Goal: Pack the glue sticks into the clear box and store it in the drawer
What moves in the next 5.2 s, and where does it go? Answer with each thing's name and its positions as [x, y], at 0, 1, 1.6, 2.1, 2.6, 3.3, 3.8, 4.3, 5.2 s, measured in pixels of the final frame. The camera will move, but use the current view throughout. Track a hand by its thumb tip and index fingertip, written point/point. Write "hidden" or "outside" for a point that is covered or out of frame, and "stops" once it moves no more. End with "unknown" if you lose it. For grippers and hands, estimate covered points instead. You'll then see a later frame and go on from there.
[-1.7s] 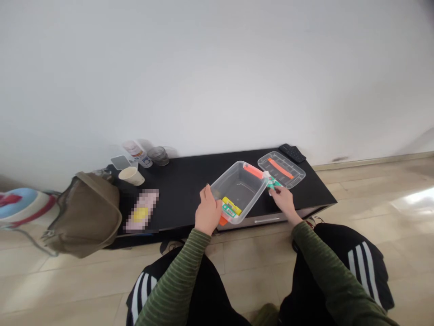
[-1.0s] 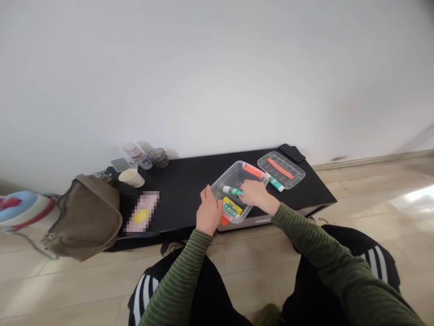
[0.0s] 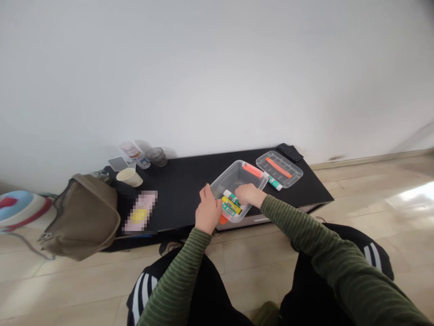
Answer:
clear plastic box with orange latches: [238, 190] [239, 191] [241, 190] [243, 190] [245, 189] [245, 185] [245, 186] [248, 184] hidden
clear lid with orange handle: [279, 168] [279, 168] [279, 168] [279, 168] [279, 168] [279, 165] [275, 157] [290, 141] [253, 172]
green glue stick: [231, 197] [237, 199] [236, 198] [237, 199] [239, 198] [240, 191] [240, 191] [242, 190] hidden
green glue stick: [274, 182] [271, 184] [268, 160] [241, 193] [241, 192] [252, 187] [255, 186] [258, 187] hidden
green glue stick: [229, 210] [230, 209] [230, 209] [229, 209] [230, 207] [228, 196] [229, 195] [231, 193] hidden
yellow glue stick: [232, 205] [233, 204] [233, 204] [233, 204] [234, 203] [234, 194] [234, 194] [236, 193] hidden
left hand: [217, 199]/[209, 185] [217, 199]/[210, 184] [217, 199]/[211, 183] [219, 197]/[214, 182] [221, 195]/[218, 179] [221, 185]/[224, 170] [219, 182]/[215, 173] [222, 179]/[221, 173] unknown
right hand: [238, 202]/[237, 198] [270, 187]/[270, 182] [271, 171]/[270, 163] [247, 196]/[247, 193] [245, 197]/[244, 194] [282, 183]/[279, 181] [287, 172]/[286, 170] [325, 146]/[318, 150] [267, 160]/[268, 162]

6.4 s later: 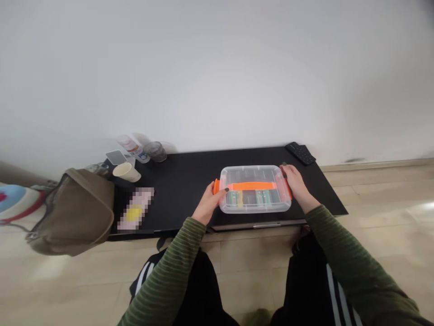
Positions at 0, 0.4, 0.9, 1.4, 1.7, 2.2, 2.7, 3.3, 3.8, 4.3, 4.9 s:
pale drawer with metal handle: [267, 225] [267, 225] [267, 225] [267, 225] [267, 225] [267, 225] [267, 225] [266, 223] [267, 226] [272, 245] [286, 297]
right hand: [282, 165]/[280, 170] [277, 182]/[275, 184] [276, 181]/[276, 180] [276, 181]/[276, 177] [277, 182]/[276, 177] [276, 182]/[276, 179] [297, 203]/[294, 197] [262, 224]/[265, 226] [261, 223]/[266, 227] [267, 247]/[269, 250] [280, 287]/[277, 296]

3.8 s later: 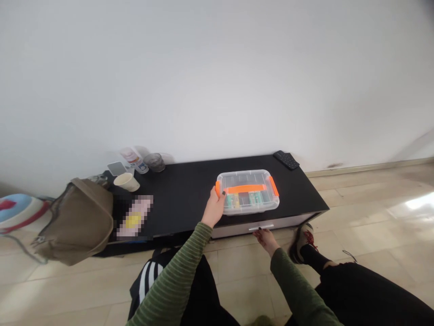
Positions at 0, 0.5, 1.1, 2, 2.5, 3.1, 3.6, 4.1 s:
clear plastic box with orange latches: [248, 196] [248, 197] [250, 205] [258, 269] [242, 254] [242, 245] [233, 232] [233, 232]
clear lid with orange handle: [246, 188] [246, 188] [245, 192] [256, 253] [241, 246] [242, 246] [238, 232] hidden
pale drawer with metal handle: [261, 227] [267, 246] [277, 282] [279, 282] [279, 282] [274, 277] [267, 256] [257, 225]
left hand: [224, 191]/[219, 185] [224, 189]/[220, 185] [223, 195]/[218, 189] [230, 261]/[224, 244] [224, 252]/[225, 243] [229, 251]/[225, 237] [245, 260]/[248, 236] [251, 257]/[253, 236]
right hand: [255, 226]/[260, 230] [262, 249]/[265, 252] [273, 276]/[271, 288] [282, 250]/[282, 233] [260, 247]/[258, 231] [272, 296]/[260, 260] [267, 261]/[259, 239] [259, 222]/[258, 210]

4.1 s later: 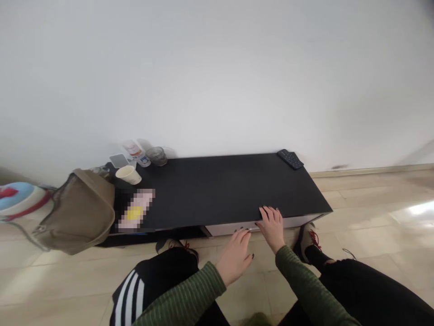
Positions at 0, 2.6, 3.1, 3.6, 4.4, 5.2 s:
clear plastic box with orange latches: [237, 233] [237, 233] [237, 233] [239, 244] [279, 256] [252, 187]
clear lid with orange handle: hidden hidden hidden [238, 236] [277, 239] [250, 183]
pale drawer with metal handle: [260, 225] [261, 225] [265, 243] [272, 270] [237, 269] [259, 226]
right hand: [260, 221]/[260, 209] [256, 226]/[262, 228] [254, 261]/[258, 267] [257, 234]/[257, 232] [297, 230]/[294, 222] [273, 182]/[271, 187]

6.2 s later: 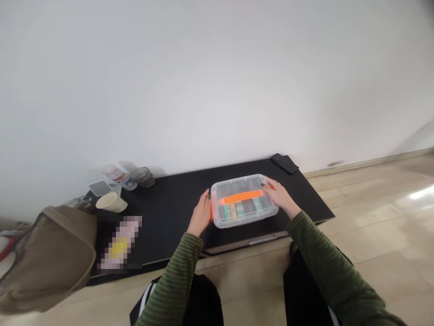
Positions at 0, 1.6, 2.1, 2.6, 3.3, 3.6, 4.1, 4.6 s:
clear plastic box with orange latches: [243, 205] [221, 198] [218, 200] [216, 199] [204, 200] stops
clear lid with orange handle: [243, 197] [269, 180] stops
green glue stick: hidden [229, 198] [227, 202] [220, 204] [239, 218] [243, 215] [258, 199] [253, 202]
green glue stick: hidden [235, 195] [227, 196] [220, 197] [238, 208] [240, 205] [257, 193] [254, 190]
green glue stick: hidden [209, 210] [208, 210] [203, 214] [196, 215] stops
yellow glue stick: hidden [224, 202] [223, 206] [211, 213] [202, 211] stops
left hand: [211, 198]/[210, 192] [190, 204]/[190, 199] [224, 221]/[217, 224] [222, 222]/[215, 228] [232, 211]/[231, 205] [231, 205]/[231, 202] [249, 210]/[244, 205] [248, 206]/[245, 191]
right hand: [264, 186]/[259, 181] [288, 197]/[280, 196] [221, 195]/[223, 187] [217, 197]/[218, 188] [242, 217]/[238, 207] [246, 208]/[242, 200] [256, 204]/[262, 196] [253, 197]/[258, 192]

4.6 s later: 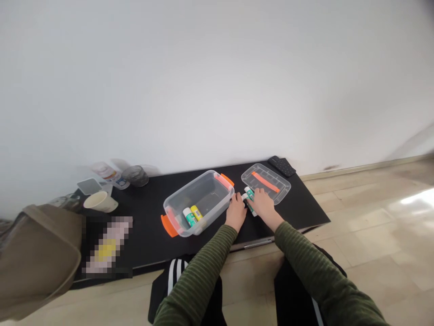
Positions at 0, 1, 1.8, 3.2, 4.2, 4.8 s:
green glue stick: [250, 193] [249, 202] stops
green glue stick: [190, 217] [190, 217] [239, 229] [255, 193] hidden [250, 198]
yellow glue stick: [197, 214] hidden [236, 218] [258, 194] hidden [256, 195]
white glue stick cap: hidden hidden [233, 228] hidden [232, 215] [232, 215]
yellow glue stick cap: hidden hidden [229, 219] [241, 206] [234, 208] [234, 208]
left hand: [245, 209]/[241, 194] [223, 234]/[227, 224] [229, 219]/[229, 211] [242, 210]/[237, 203] [224, 219]/[225, 205] [213, 201]/[219, 238]
right hand: [249, 200]/[255, 195] [192, 221]/[193, 216] [241, 233]/[237, 219] [250, 203]/[258, 195] [246, 198]/[246, 190] [258, 201]/[264, 233]

